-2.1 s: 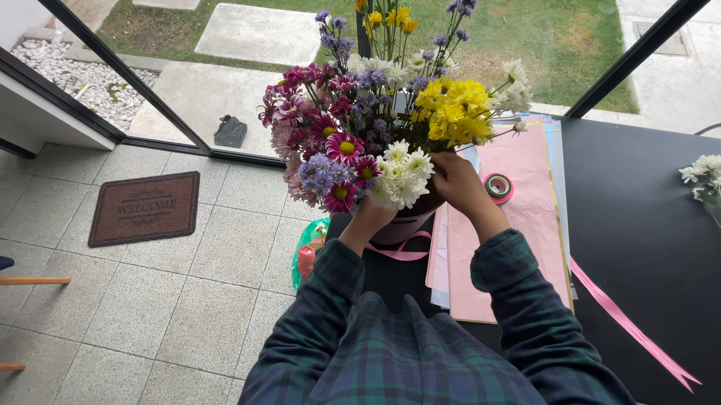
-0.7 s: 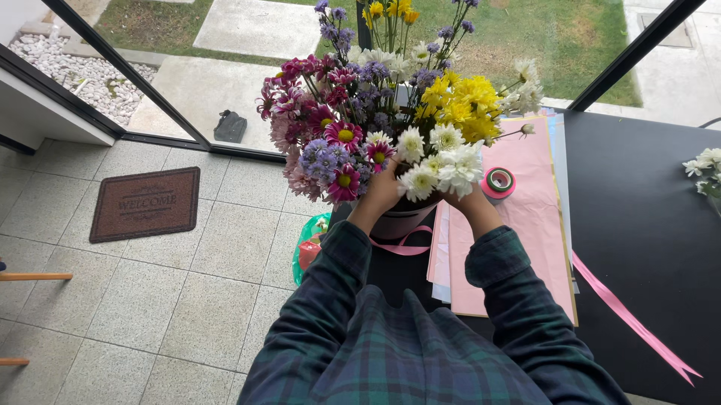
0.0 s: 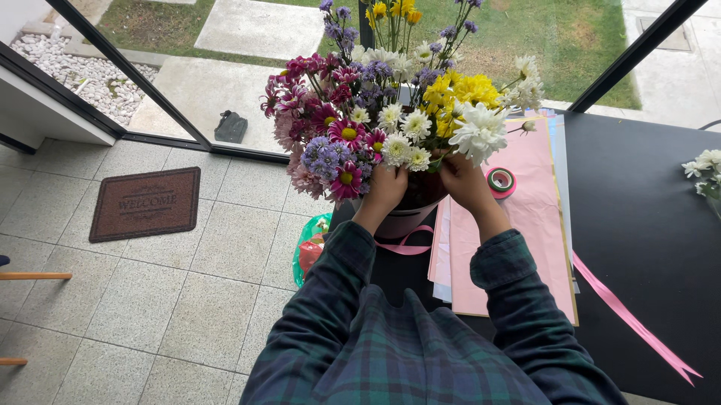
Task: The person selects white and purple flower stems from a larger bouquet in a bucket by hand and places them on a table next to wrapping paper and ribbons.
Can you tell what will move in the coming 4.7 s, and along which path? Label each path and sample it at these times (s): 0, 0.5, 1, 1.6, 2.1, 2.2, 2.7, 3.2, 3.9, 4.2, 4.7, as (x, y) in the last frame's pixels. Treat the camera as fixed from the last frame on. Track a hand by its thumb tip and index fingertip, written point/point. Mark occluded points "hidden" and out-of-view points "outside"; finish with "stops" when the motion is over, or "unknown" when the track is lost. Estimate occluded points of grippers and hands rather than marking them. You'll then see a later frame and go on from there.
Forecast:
white chrysanthemum bunch with a large bloom: (451, 144) (443, 161) (434, 168) (486, 147) (503, 136) (511, 128) (527, 151) (493, 165) (387, 216) (349, 259) (342, 284)
left hand: (405, 158)/(405, 173) (413, 174)/(410, 174) (415, 174)/(413, 162) (420, 171)/(421, 153) (424, 168)/(421, 159) (429, 159)/(422, 157) (443, 156)/(432, 163) (428, 197)/(429, 176) (425, 197)/(428, 190) (408, 212)/(411, 209) (398, 238)/(400, 231)
right hand: (439, 162)/(433, 156) (437, 168)/(437, 165) (421, 165)/(431, 156) (444, 165)/(449, 153) (448, 163)/(450, 155) (448, 164)/(452, 159) (448, 172)/(447, 163) (439, 177)/(444, 160) (433, 209)/(433, 190) (465, 206)/(464, 192) (454, 191)/(448, 184)

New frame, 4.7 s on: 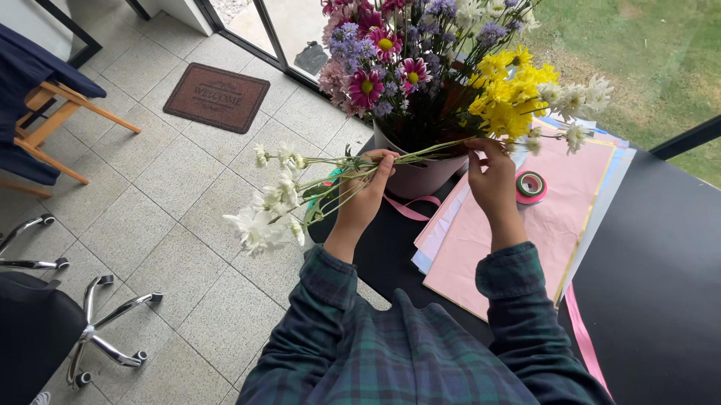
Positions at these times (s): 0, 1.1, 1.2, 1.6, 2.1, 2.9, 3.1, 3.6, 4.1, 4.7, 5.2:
white chrysanthemum bunch with a large bloom: (327, 186) (324, 186) (323, 187) (320, 189) (288, 195) (283, 201) (283, 202) (304, 185) (319, 182) (300, 192) (295, 192)
left hand: (389, 158)/(395, 155) (392, 160)/(396, 151) (391, 161)/(395, 149) (377, 164)/(380, 155) (342, 165)/(345, 158) (335, 170)/(338, 165) (342, 174)/(346, 171) (372, 165)/(375, 148) (378, 154)/(379, 150) (355, 168)/(344, 157) (346, 167)/(335, 161)
right hand: (470, 152)/(467, 142) (442, 143)/(437, 139) (443, 142)/(438, 137) (446, 140)/(439, 134) (463, 160)/(455, 150) (448, 138)/(448, 138) (458, 132)/(458, 131) (441, 84)/(436, 79) (368, 162)/(360, 137) (409, 151)/(401, 148) (421, 142)/(415, 139)

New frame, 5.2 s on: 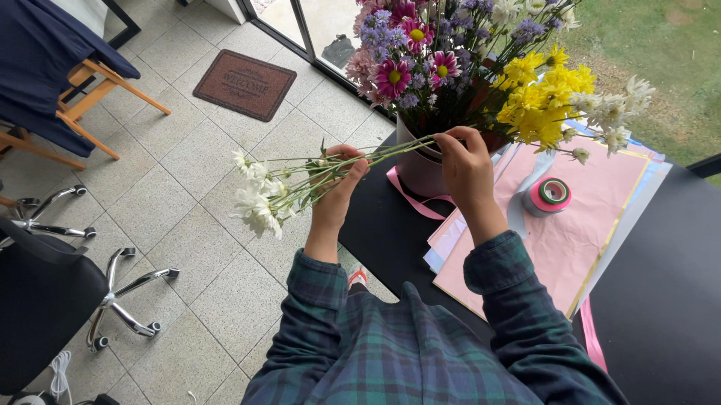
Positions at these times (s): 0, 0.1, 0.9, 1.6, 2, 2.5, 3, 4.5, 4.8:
white chrysanthemum bunch with a large bloom: (313, 180) (314, 180) (323, 187) (319, 186) (315, 183) (312, 161) (312, 171) (307, 167) (306, 167)
left hand: (366, 159)/(355, 152) (366, 158)/(358, 152) (356, 172)/(350, 171) (355, 172)/(349, 171) (355, 171)/(345, 161) (387, 175)/(366, 146) (358, 148)/(369, 153) (362, 152)/(361, 150) (362, 153)/(363, 149)
right hand: (443, 140)/(438, 136) (443, 139)/(438, 136) (400, 176)/(419, 141) (402, 178)/(417, 138) (412, 160)/(407, 146) (417, 149)/(411, 140) (409, 151)/(422, 123) (407, 158)/(410, 134) (400, 170)/(416, 133)

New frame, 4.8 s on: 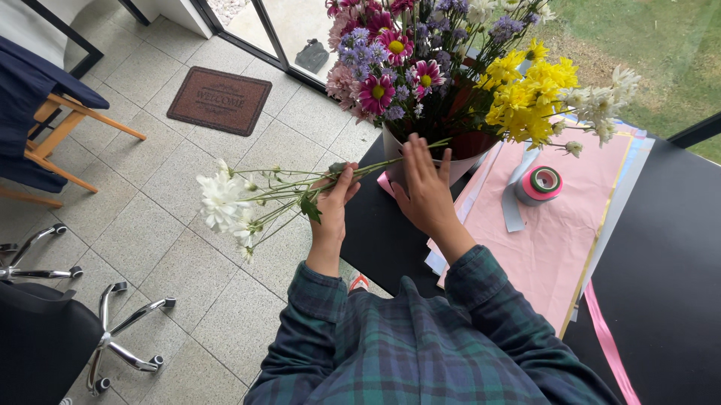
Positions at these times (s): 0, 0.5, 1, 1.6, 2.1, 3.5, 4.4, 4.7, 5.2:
white chrysanthemum bunch with a large bloom: (295, 190) (295, 195) (268, 211) (313, 214) (316, 218) (277, 273) (308, 263) (385, 274) (599, 378)
left hand: (350, 169)/(351, 165) (351, 173)/(350, 168) (330, 179)/(331, 174) (359, 177)/(359, 174) (366, 184)/(365, 183) (334, 245)/(333, 241) (378, 296)/(381, 286) (442, 329)/(452, 316) outside
right hand: (391, 180)/(404, 143) (396, 176)/(414, 140) (419, 181)/(452, 148) (405, 195)/(408, 156) (414, 182)/(426, 144) (466, 201)/(464, 177) (476, 314)/(475, 303) (500, 372)/(503, 360) outside

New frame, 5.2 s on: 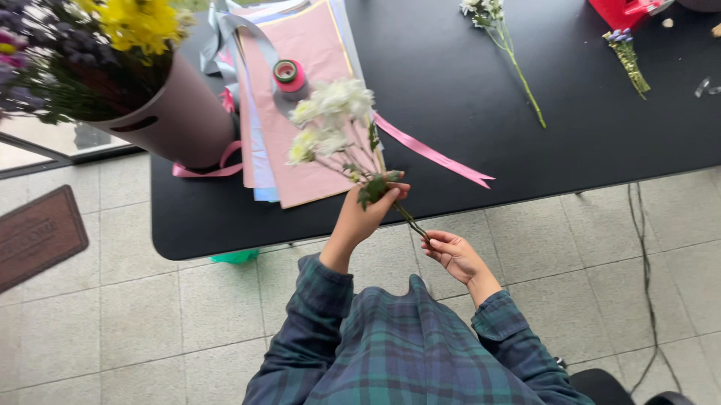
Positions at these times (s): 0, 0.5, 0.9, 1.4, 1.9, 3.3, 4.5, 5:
white chrysanthemum bunch with a large bloom: (360, 163) (461, 120) (489, 52) (525, 31) (493, 24) (503, 33) hidden hidden
left hand: (401, 189)/(408, 181) (495, 149)/(487, 130) (507, 92)/(491, 77) (509, 122)/(507, 112) (518, 114)/(518, 101) (470, 112)/(461, 103) (196, 140)/(190, 128) (149, 63)/(157, 42)
right hand: (431, 242)/(426, 232) (483, 223)/(479, 214) (496, 178)/(494, 169) (513, 132)/(512, 128) (500, 122)/(499, 118) (475, 106)/(483, 86) (211, 137)/(207, 118) (179, 58)/(178, 39)

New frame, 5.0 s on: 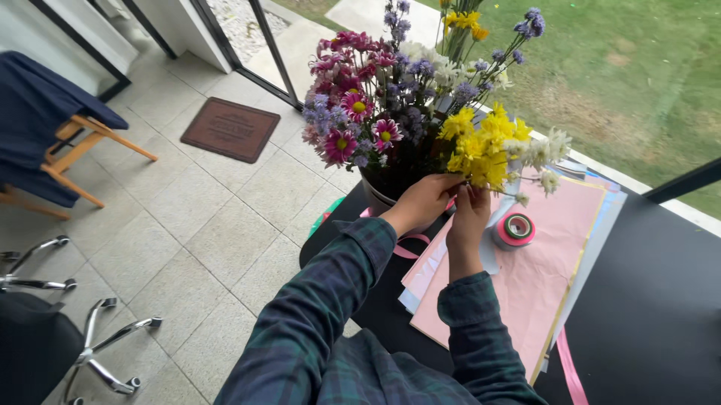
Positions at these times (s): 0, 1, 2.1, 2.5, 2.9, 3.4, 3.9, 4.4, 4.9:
white chrysanthemum stem with small blooms: (534, 155) (515, 144) (460, 176) (411, 181) (408, 187) (384, 167) (389, 148) (286, 113) (210, 242)
left hand: (444, 191)/(463, 179) (428, 180)/(442, 144) (426, 187)/(437, 165) (417, 191)/(415, 172) (411, 190)/(408, 183) (395, 176)/(400, 174) (399, 168)/(398, 158) (367, 143)/(370, 138) (279, 229)/(279, 225)
right hand: (460, 185)/(474, 173) (446, 164)/(460, 164) (446, 192)/(449, 176) (422, 189)/(446, 177) (410, 199)/(414, 195) (420, 192)/(419, 175) (424, 177)/(419, 164) (414, 187)/(412, 171) (404, 215)/(403, 194)

